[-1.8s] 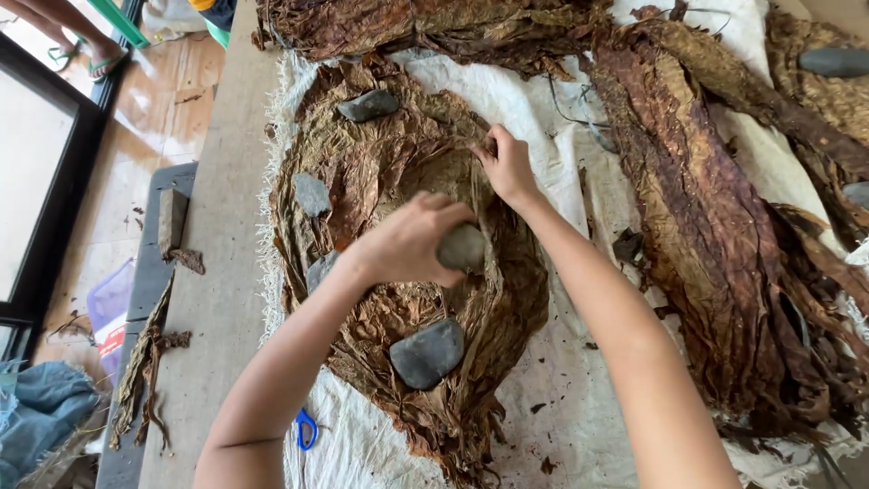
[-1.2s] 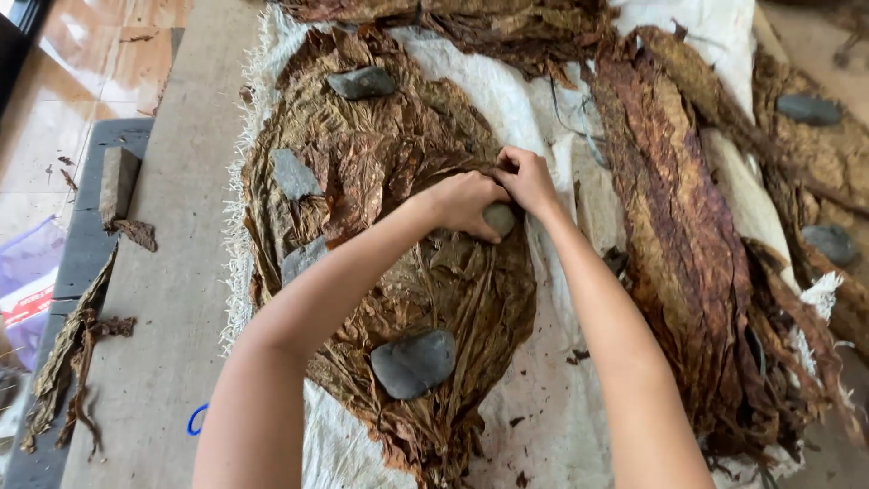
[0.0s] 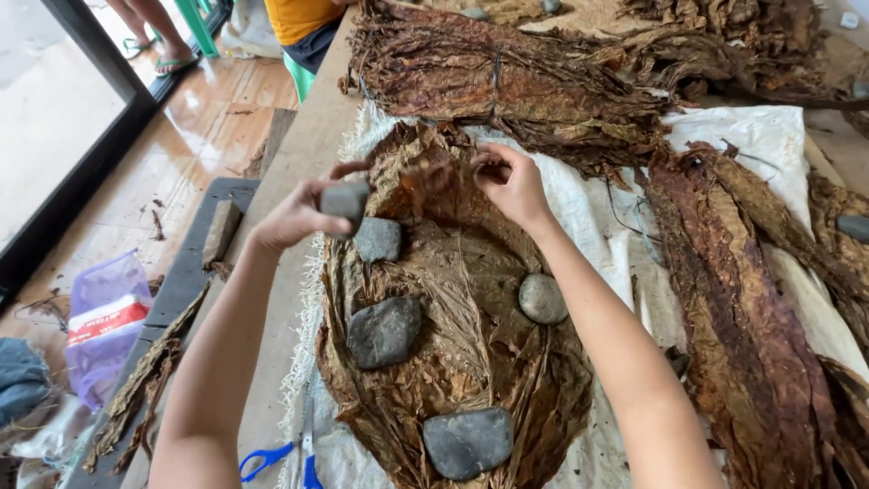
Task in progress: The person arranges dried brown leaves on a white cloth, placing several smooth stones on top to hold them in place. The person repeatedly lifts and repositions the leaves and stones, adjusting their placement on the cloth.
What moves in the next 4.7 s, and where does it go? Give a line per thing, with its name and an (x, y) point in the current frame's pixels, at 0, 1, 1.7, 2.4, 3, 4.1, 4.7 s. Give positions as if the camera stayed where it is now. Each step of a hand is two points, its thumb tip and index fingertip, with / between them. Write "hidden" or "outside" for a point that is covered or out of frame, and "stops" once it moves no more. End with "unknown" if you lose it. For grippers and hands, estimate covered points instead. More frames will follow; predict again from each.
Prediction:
round greenish-gray stone: (542, 299) (542, 299) (542, 299) (542, 299) (542, 299) (542, 299) (556, 317)
smooth dark rectangular stone: (467, 441) (467, 441) (467, 441) (467, 441) (479, 462) (522, 461) (522, 461)
small dark oblong stone: (344, 206) (457, 155) (447, 158) stops
broad tan dried leaf: (448, 258) (475, 279) (473, 292) (462, 264) (471, 279) (468, 290) (468, 290)
left hand: (357, 235)/(371, 207) (451, 163)/(443, 137) (499, 204)/(472, 182) (515, 330)/(502, 299) outside/(471, 430) (502, 349)/(490, 308) (498, 343)/(487, 308)
right hand: (469, 175)/(471, 145) (478, 194)/(488, 175) (484, 230)/(491, 201) (551, 366)/(532, 358) (559, 401)/(550, 399) (501, 375)/(491, 337) (552, 347)/(552, 324)

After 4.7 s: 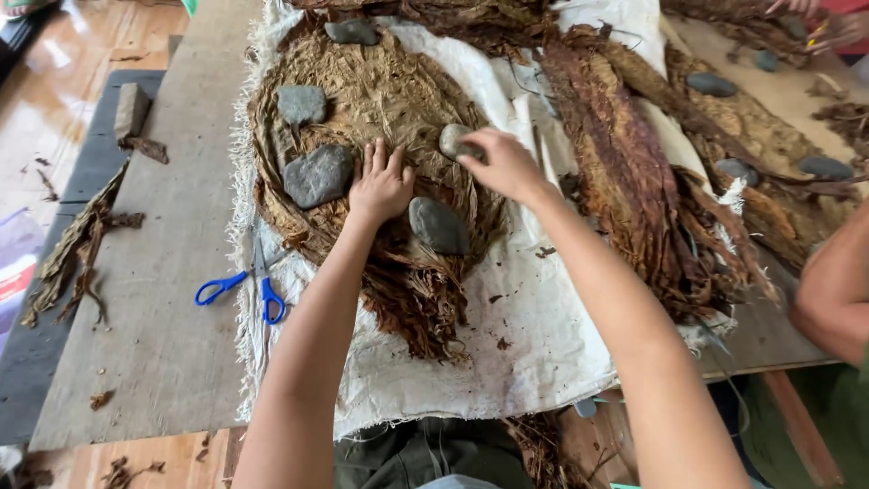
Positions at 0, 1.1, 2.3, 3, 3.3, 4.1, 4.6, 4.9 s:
blue-handled scissors: (253, 281) (253, 281) (253, 281) (232, 302) (256, 303) (413, 264) (402, 253) (403, 282)
long reddish-brown dried leaf: (618, 156) (621, 154) (551, 63) (353, 146) (302, 127) (271, 175) (247, 184) (253, 177)
left hand: (412, 170)/(401, 149) (412, 171)/(400, 144) (303, 201)/(315, 188) (228, 335)/(217, 323) (263, 325)/(253, 281) (426, 300)/(422, 254) (420, 276)/(412, 245) (423, 308)/(423, 267)
right hand: (457, 160)/(456, 145) (614, 158)/(617, 172) outside (488, 205)/(497, 193) (494, 169)/(504, 148) (457, 181)/(453, 170) (431, 205)/(434, 192) (453, 190)/(449, 177)

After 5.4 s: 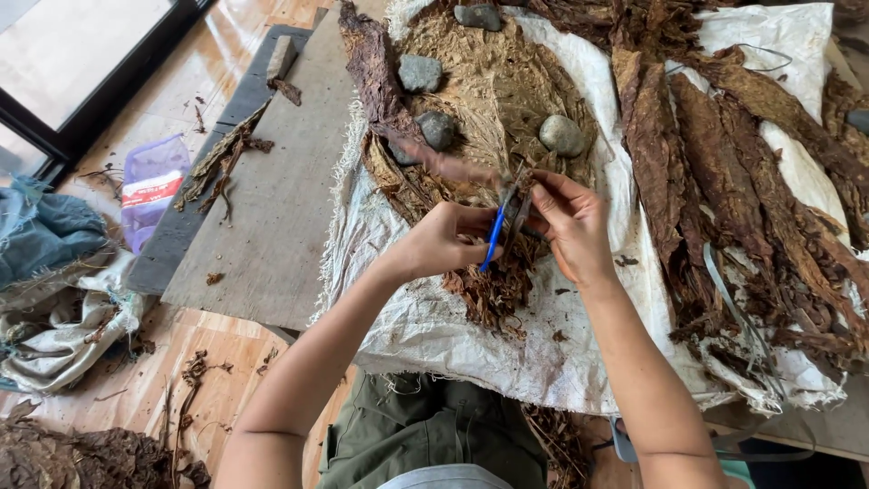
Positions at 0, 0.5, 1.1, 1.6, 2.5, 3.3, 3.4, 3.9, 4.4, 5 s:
blue-handled scissors: (500, 220) (498, 232) (329, 227) (314, 235) (299, 218) stops
long reddish-brown dried leaf: (384, 115) (396, 133) (396, 133) (396, 133) (409, 76) (481, 78) (473, 59) (501, 56) (497, 74) (519, 64)
left hand: (505, 263)/(506, 230) (495, 261)/(490, 254) (328, 237)/(333, 207) (306, 235)/(309, 227) (414, 124)/(379, 92) (476, 64)/(446, 43) (477, 76)/(485, 33) (492, 86)/(491, 64) (504, 72)/(489, 69) (471, 56)/(472, 24)
right hand: (536, 187)/(532, 175) (550, 199)/(547, 186) (660, 444)/(633, 413) (488, 247)/(484, 206) (513, 120)/(514, 106) (500, 100)/(511, 55) (509, 82)/(507, 60) (542, 78)/(550, 54) (518, 90)/(511, 83) (579, 71)/(572, 65)

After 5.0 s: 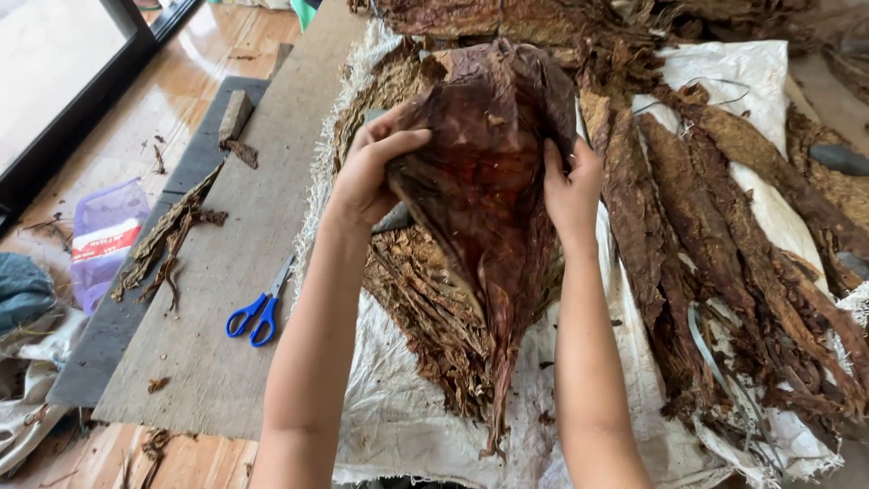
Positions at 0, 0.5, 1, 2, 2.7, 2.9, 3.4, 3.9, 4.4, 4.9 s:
long reddish-brown dried leaf: (486, 170) (231, 132) (156, 61) (449, 138) (460, 141) (459, 140) (464, 144) (463, 130) (498, 150) (489, 162)
left hand: (434, 137)/(435, 99) (163, 87)/(159, 89) (223, 69)/(200, 58) (470, 190)/(467, 184) (448, 194)/(477, 184) (446, 199)/(477, 183) (448, 198)/(445, 192) (432, 180)/(446, 161) (469, 206)/(493, 178) (467, 198)/(437, 159)
right hand: (551, 139)/(543, 131) (560, 137)/(554, 139) (376, 221)/(372, 212) (468, 210)/(448, 173) (500, 168)/(478, 165) (474, 190)/(482, 175) (475, 211)/(464, 190) (481, 190)/(486, 171) (512, 164)/(508, 148) (548, 199)/(553, 179)

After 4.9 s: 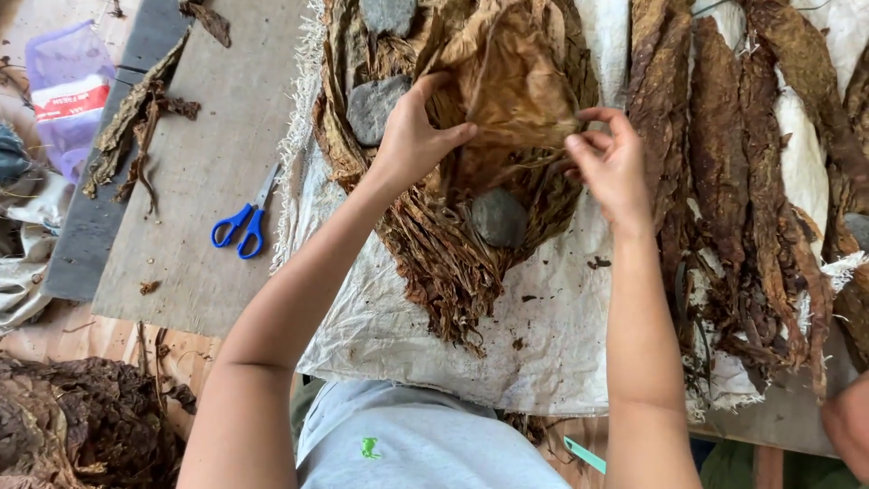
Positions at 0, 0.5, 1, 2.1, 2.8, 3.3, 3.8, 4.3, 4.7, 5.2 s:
smooth dark rectangular stone: (498, 217) (511, 199) (530, 143) (470, 210) stops
long reddish-brown dried leaf: (509, 88) (491, 60) (487, 61) (487, 67) (510, 18) (507, 40) (461, 53) (453, 52) (446, 54) (467, 24)
left hand: (476, 131)/(447, 75) (500, 149)/(437, 65) (530, 204)/(473, 130) (397, 76)/(419, 54) (423, 3)/(423, 16) (407, 31)/(398, 54) (412, 19)/(420, 5) (400, 83)/(406, 57) (395, 96)/(398, 56) (474, 121)/(480, 116)
right hand: (568, 143)/(579, 119) (505, 222)/(509, 194) (546, 150)/(535, 122) (573, 28)/(577, 52) (573, 29)/(592, 8) (591, 40)/(595, 25) (448, 45)/(452, 1) (432, 75)/(429, 46) (428, 74)/(428, 45) (405, 154)/(413, 99)

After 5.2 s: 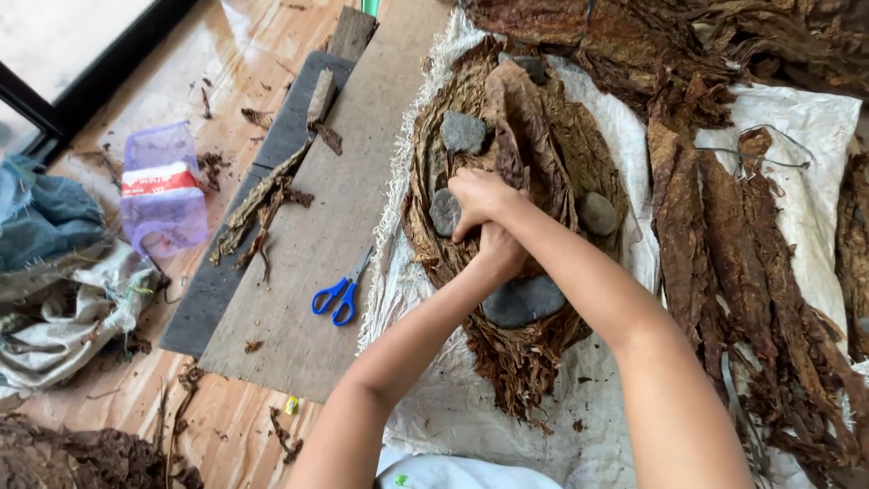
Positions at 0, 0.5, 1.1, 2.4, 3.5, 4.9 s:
round greenish-gray stone: (597, 213) (597, 213) (597, 213) (549, 221) (555, 229) (690, 303)
large rough gray stone: (448, 211) (458, 144) (456, 204) (456, 204) (456, 204) hidden
long reddish-brown dried leaf: (519, 156) (508, 212) (517, 198) (570, 195) (537, 194) (594, 227)
left hand: (518, 228)/(523, 223) (458, 234)/(452, 181) (438, 236)/(425, 183) (540, 255)/(536, 202) (543, 252)/(539, 234) (568, 250)/(581, 210)
right hand: (455, 250)/(463, 206) (444, 187)/(464, 122) (488, 167)/(530, 110) (614, 199)/(608, 192) (607, 245)/(612, 243) (531, 243)/(543, 247)

